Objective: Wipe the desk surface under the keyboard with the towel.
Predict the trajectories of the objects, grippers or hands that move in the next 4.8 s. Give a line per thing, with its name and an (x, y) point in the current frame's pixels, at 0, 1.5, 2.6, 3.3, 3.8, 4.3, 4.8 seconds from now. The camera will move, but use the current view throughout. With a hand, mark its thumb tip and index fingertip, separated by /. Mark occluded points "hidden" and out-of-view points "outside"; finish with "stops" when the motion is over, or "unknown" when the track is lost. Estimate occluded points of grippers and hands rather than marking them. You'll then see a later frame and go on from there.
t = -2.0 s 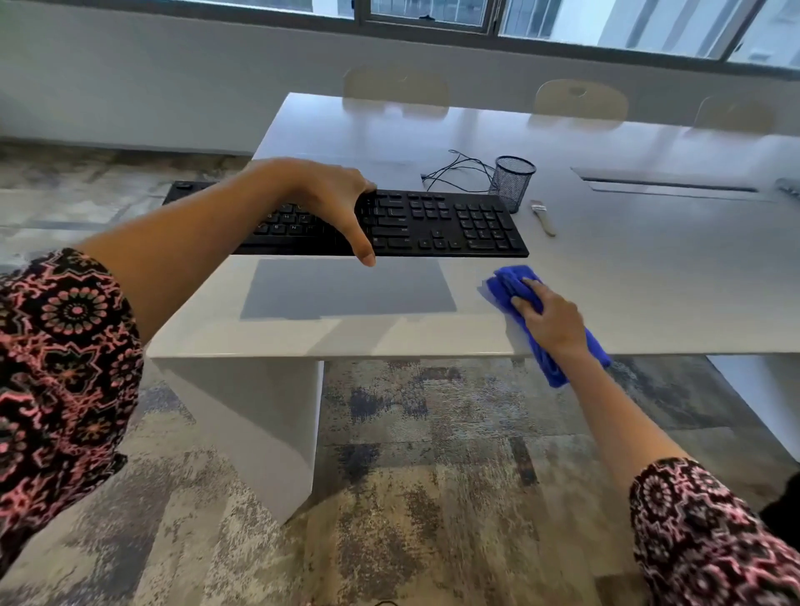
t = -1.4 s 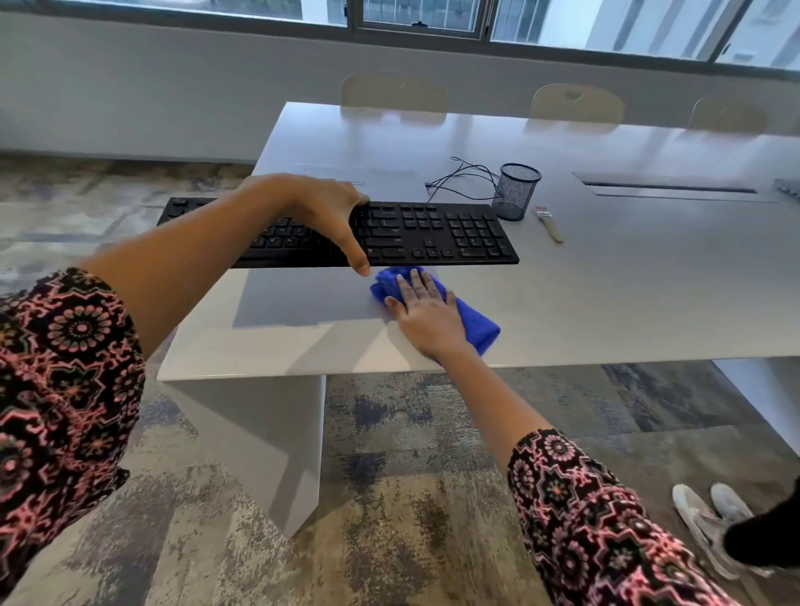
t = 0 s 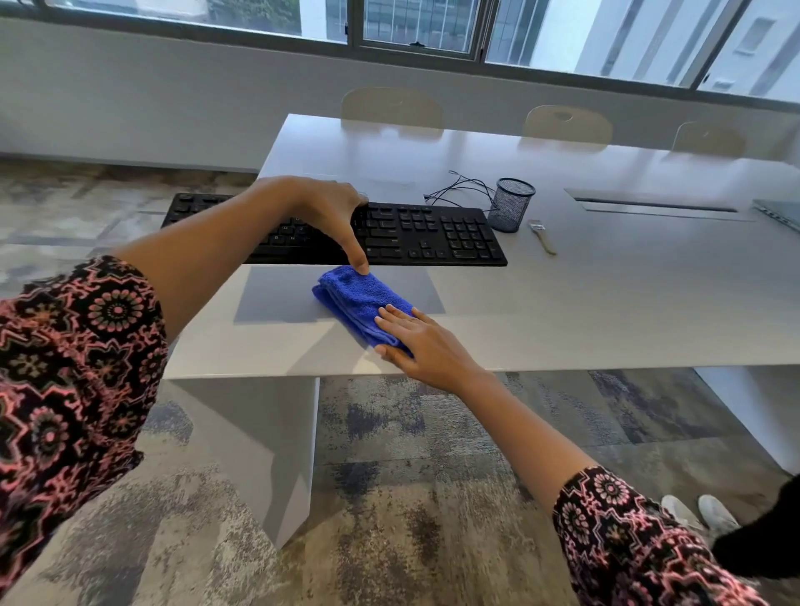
black keyboard: (332, 231) (337, 210) (330, 206) (333, 206) (331, 208) (315, 209) (306, 197)
blue towel: (369, 310) (434, 305) (443, 295) (446, 298) (423, 293) (370, 305) (374, 303)
left hand: (368, 269)/(361, 204) (368, 243)/(362, 187) (365, 236)/(359, 181) (367, 236)/(365, 180) (362, 240)/(359, 184) (349, 242)/(343, 174) (344, 231)/(336, 170)
right hand: (377, 345)/(377, 310) (414, 264)/(421, 265) (411, 285)/(464, 248) (427, 279)/(454, 257) (379, 272)/(408, 258) (322, 294)/(349, 267) (280, 309)/(310, 272)

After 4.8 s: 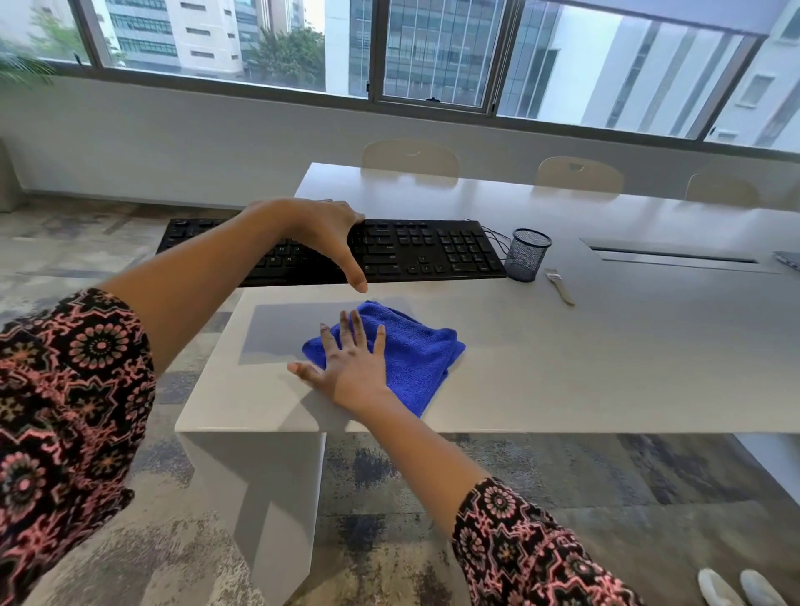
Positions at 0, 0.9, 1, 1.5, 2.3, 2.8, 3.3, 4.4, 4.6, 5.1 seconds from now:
black keyboard: (329, 251) (348, 224) (360, 230) (367, 241) (368, 252) (368, 255) (364, 256) (374, 249) (371, 251) (389, 242)
blue towel: (390, 354) (480, 344) (480, 344) (484, 344) (521, 339) (513, 337) (495, 344) (449, 336) (407, 347) (539, 369)
left hand: (365, 287)/(359, 225) (387, 261)/(376, 208) (397, 267)/(383, 218) (403, 276)/(395, 215) (403, 291)/(394, 230) (403, 296)/(394, 239) (395, 295)/(389, 236) (399, 286)/(399, 229) (402, 287)/(402, 229) (417, 275)/(416, 228)
right hand: (296, 360)/(328, 321) (557, 275)/(536, 291) (560, 283)/(579, 295) (470, 313)/(488, 301) (466, 327)/(482, 314) (457, 349)/(458, 327) (536, 292)/(497, 305) (408, 319)/(437, 302) (364, 339)/(385, 313) (501, 345)/(532, 332)

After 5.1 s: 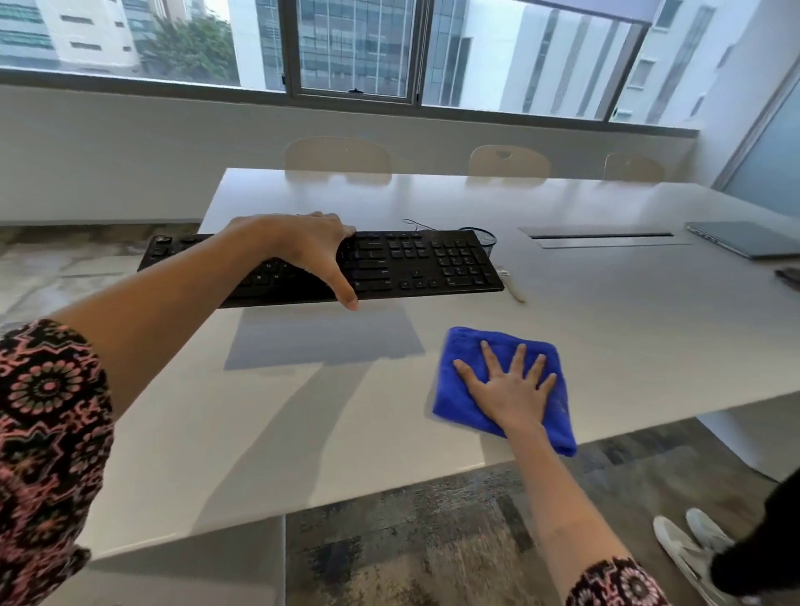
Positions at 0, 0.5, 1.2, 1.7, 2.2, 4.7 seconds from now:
black keyboard: (320, 267) (325, 239) (296, 242) (263, 248) (229, 254) (245, 315)
blue towel: (504, 386) (438, 351) (326, 340) (314, 345) (302, 350) (307, 405)
left hand: (358, 305)/(351, 245) (360, 273)/(343, 223) (329, 271)/(313, 204) unknown
right hand: (461, 363)/(490, 341) (400, 345)/(404, 315) (282, 320)/(312, 298) unknown

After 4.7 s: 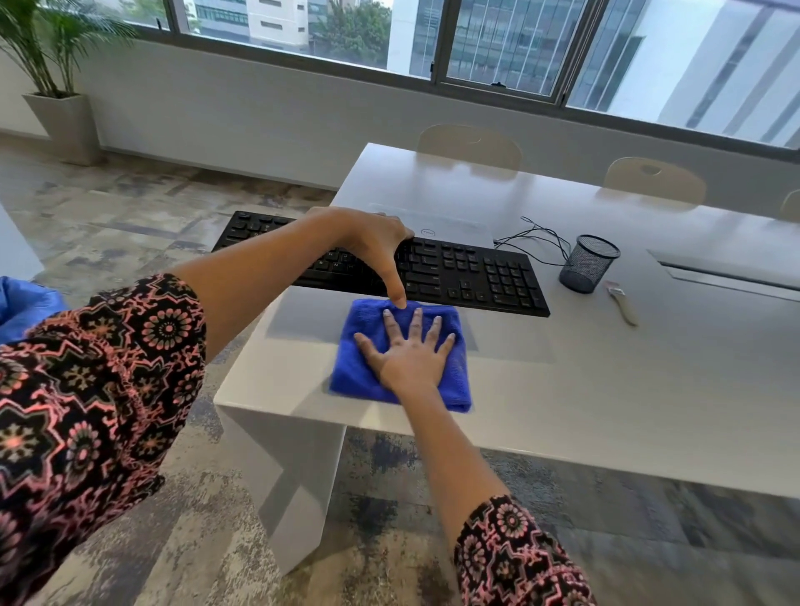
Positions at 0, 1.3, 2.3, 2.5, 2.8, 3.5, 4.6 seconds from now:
black keyboard: (378, 262) (368, 280) (387, 248) (392, 239) (411, 233) (441, 257) (441, 294)
blue towel: (402, 354) (300, 397) (431, 326) (324, 352) (339, 329) (560, 357) (560, 417)
left hand: (407, 302)/(408, 237) (395, 322)/(398, 266) (411, 285)/(405, 234) (417, 274)/(411, 229) (430, 267)/(427, 220) (459, 296)/(459, 253) (464, 333)/(472, 284)
right hand: (355, 335)/(387, 311) (241, 411)/(283, 357) (390, 307)/(412, 289) (280, 351)/(298, 315) (303, 322)/(321, 294) (531, 331)/(556, 320) (523, 391)/(545, 365)

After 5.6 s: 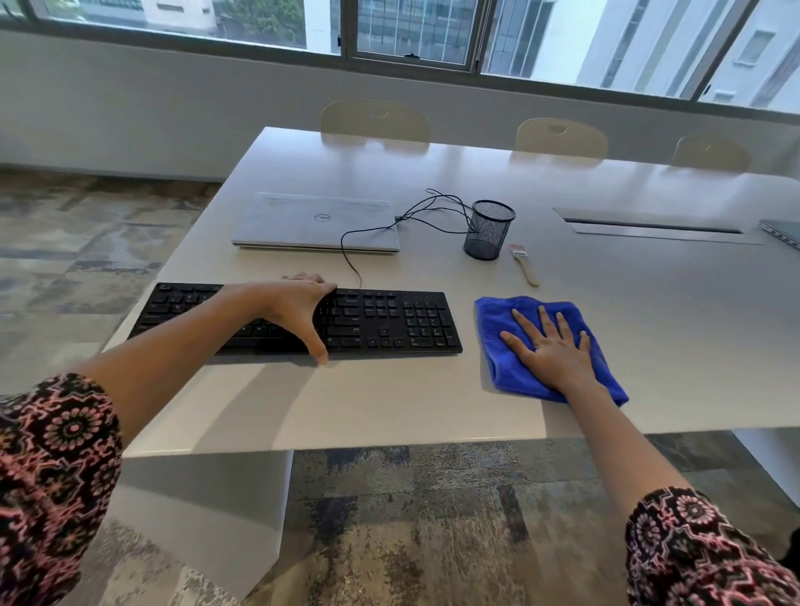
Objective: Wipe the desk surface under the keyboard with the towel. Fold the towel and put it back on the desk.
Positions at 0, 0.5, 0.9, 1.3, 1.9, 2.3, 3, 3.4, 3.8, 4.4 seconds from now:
left hand: (326, 358)/(334, 281) (333, 352)/(344, 282) (329, 346)/(339, 280) (322, 347)/(335, 277) (324, 350)/(332, 274) (448, 347)/(437, 274) (515, 317)/(505, 289) (531, 324)/(518, 293) (523, 308)/(513, 306) (526, 296)/(512, 289)
right hand: (507, 336)/(518, 310) (510, 336)/(520, 309) (510, 337)/(520, 309) (510, 337)/(520, 309) (508, 337)/(519, 310) (507, 336)/(519, 309) (584, 319)/(598, 325) (569, 311)/(571, 316) (589, 299)/(585, 301) (593, 306)/(599, 311)

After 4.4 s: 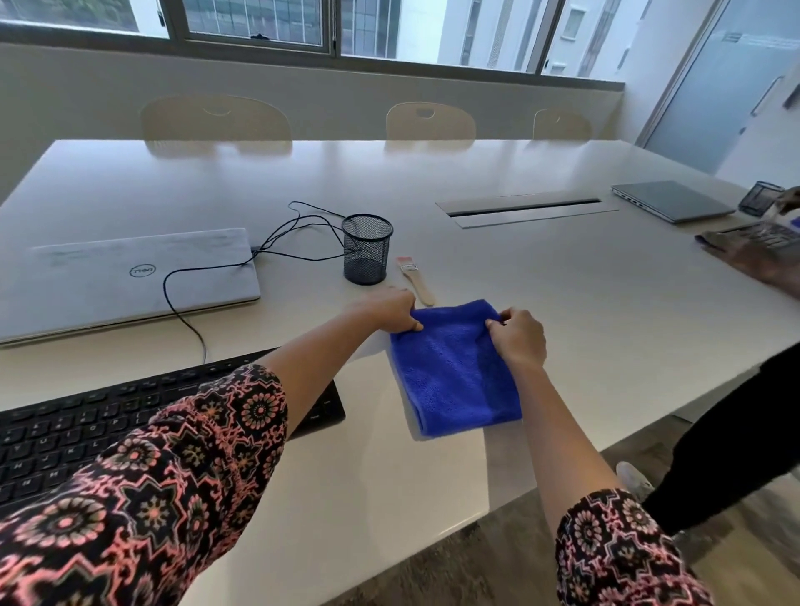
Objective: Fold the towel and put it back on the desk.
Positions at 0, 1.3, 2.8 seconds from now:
small wooden-handled brush: (415, 280) (413, 276) (366, 234)
left hand: (422, 324)/(405, 316) (391, 294)/(385, 288) (363, 207)/(363, 205)
right hand: (492, 320)/(498, 321) (423, 289)/(436, 287) (380, 204)/(371, 208)

